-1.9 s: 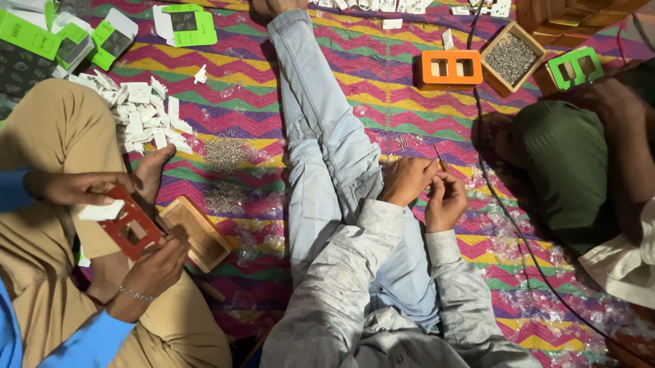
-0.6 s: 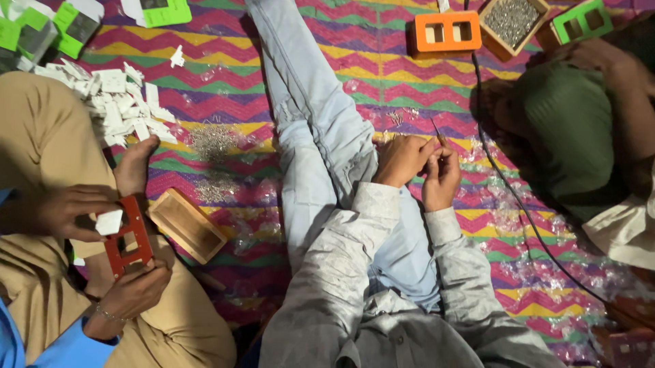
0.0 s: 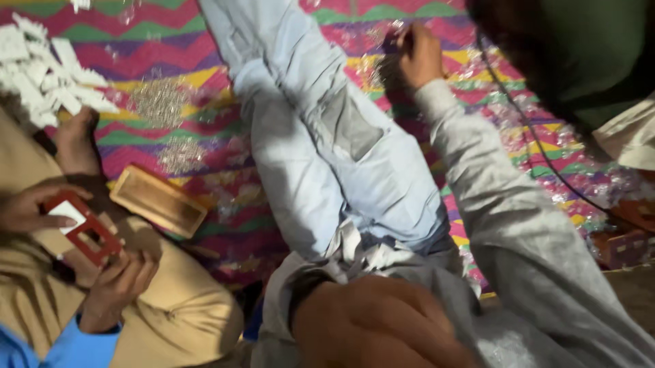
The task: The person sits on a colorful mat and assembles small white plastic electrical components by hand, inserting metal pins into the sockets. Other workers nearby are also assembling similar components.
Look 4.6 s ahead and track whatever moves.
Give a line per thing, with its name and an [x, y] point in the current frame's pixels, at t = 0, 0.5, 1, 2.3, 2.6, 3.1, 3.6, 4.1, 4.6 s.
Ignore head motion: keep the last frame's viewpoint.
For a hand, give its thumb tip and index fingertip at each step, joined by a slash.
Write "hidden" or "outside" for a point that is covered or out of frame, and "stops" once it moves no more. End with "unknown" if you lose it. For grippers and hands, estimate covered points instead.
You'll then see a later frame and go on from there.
left hand: [221, 244]/[223, 231] [127, 236]/[124, 226] outside/[412, 355] [407, 57]/[398, 64] [407, 59]/[396, 64] [409, 68]/[411, 58] [407, 67]/[407, 64] [402, 62]/[398, 63] [391, 66]/[390, 66]

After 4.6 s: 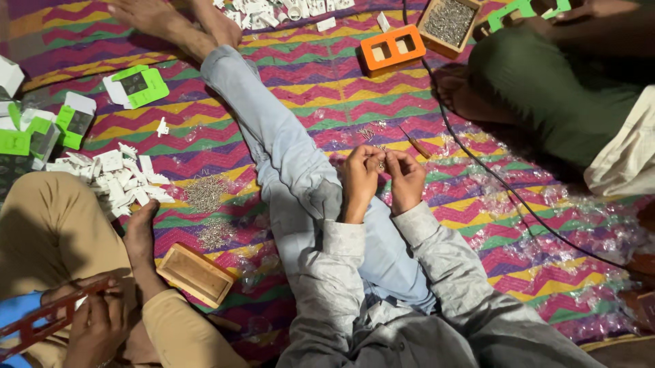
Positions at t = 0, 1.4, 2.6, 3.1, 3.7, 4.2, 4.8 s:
right hand: [390, 156]/[387, 153] [386, 157]/[400, 139] [391, 155]/[403, 140] [389, 157]/[401, 142] [390, 156]/[402, 142] [389, 157]/[399, 143] [387, 158]/[389, 149]

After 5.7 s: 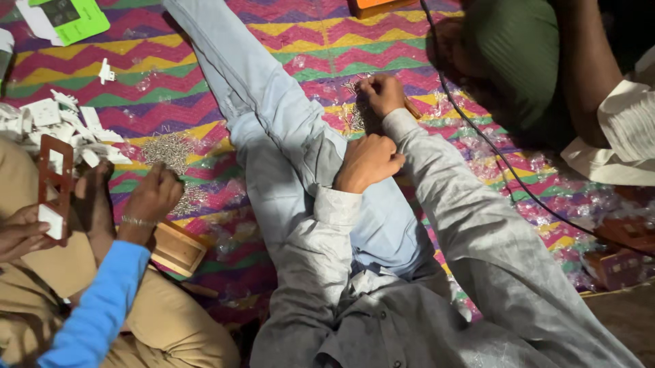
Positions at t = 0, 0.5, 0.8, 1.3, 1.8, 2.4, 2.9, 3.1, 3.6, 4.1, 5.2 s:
left hand: [402, 157]/[388, 159] [375, 113]/[376, 126] [349, 100]/[357, 117] [352, 102]/[358, 118] [375, 108]/[375, 103] [351, 181]/[352, 175] [342, 197]/[342, 197] [333, 205]/[337, 206] [376, 154]/[378, 154] [377, 161]/[379, 161] [377, 160]/[380, 160]
right hand: [360, 78]/[364, 77] [382, 85]/[384, 82] [376, 117]/[378, 108] [376, 113]/[380, 107] [386, 110]/[384, 104] [365, 179]/[362, 178] [355, 193]/[353, 194] [351, 203]/[349, 201] [396, 157]/[394, 156] [397, 165]/[396, 161] [393, 165]/[393, 156]

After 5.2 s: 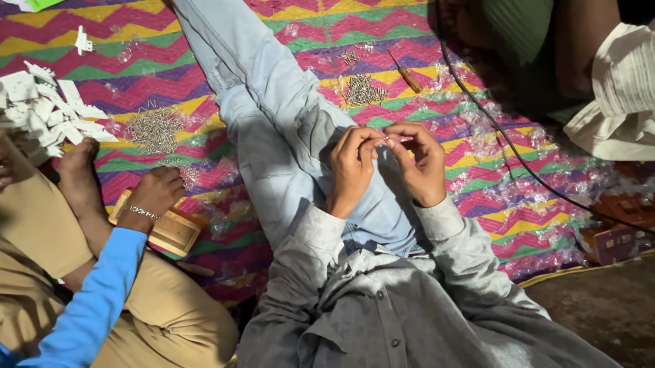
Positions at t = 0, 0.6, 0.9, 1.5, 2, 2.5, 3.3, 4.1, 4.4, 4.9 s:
left hand: [374, 136]/[377, 136] [372, 136]/[370, 141] [370, 133]/[366, 147] [370, 135]/[366, 145] [375, 137]/[372, 146] [369, 137]/[368, 148] [358, 130]/[365, 148] [342, 125]/[359, 144] [345, 127]/[360, 145] [350, 127]/[360, 145]
right hand: [390, 141]/[390, 131] [383, 147]/[383, 139] [379, 151]/[380, 143] [380, 149]/[382, 141] [383, 148]/[385, 140] [380, 150]/[381, 142] [388, 121]/[389, 121] [376, 50]/[379, 43] [369, 85]/[368, 74] [379, 77]/[379, 74]

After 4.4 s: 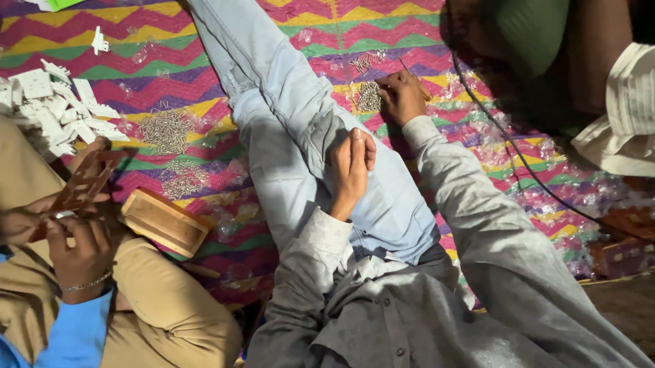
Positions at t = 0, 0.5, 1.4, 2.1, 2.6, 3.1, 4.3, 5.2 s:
left hand: [357, 133]/[372, 151] [363, 133]/[371, 152] [382, 140]/[383, 132] [379, 139]/[377, 140] stops
right hand: [379, 92]/[379, 82] [390, 85]/[390, 81] [393, 134]/[390, 131] [389, 140]/[387, 136] stops

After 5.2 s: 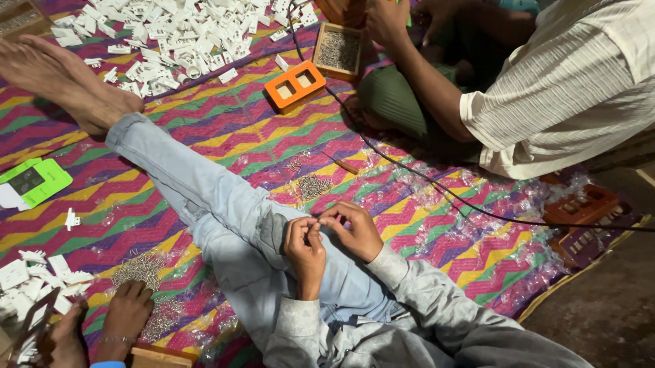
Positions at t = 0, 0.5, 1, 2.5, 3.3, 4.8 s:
left hand: [315, 222]/[314, 223] [309, 224]/[313, 231] [310, 225]/[313, 232] [304, 221]/[310, 231] [302, 223]/[310, 234] [317, 224]/[318, 233]
right hand: [325, 220]/[322, 216] [321, 228]/[318, 223] [320, 226]/[318, 223] [316, 234]/[315, 227] [314, 238]/[315, 231] [327, 233]/[328, 226]

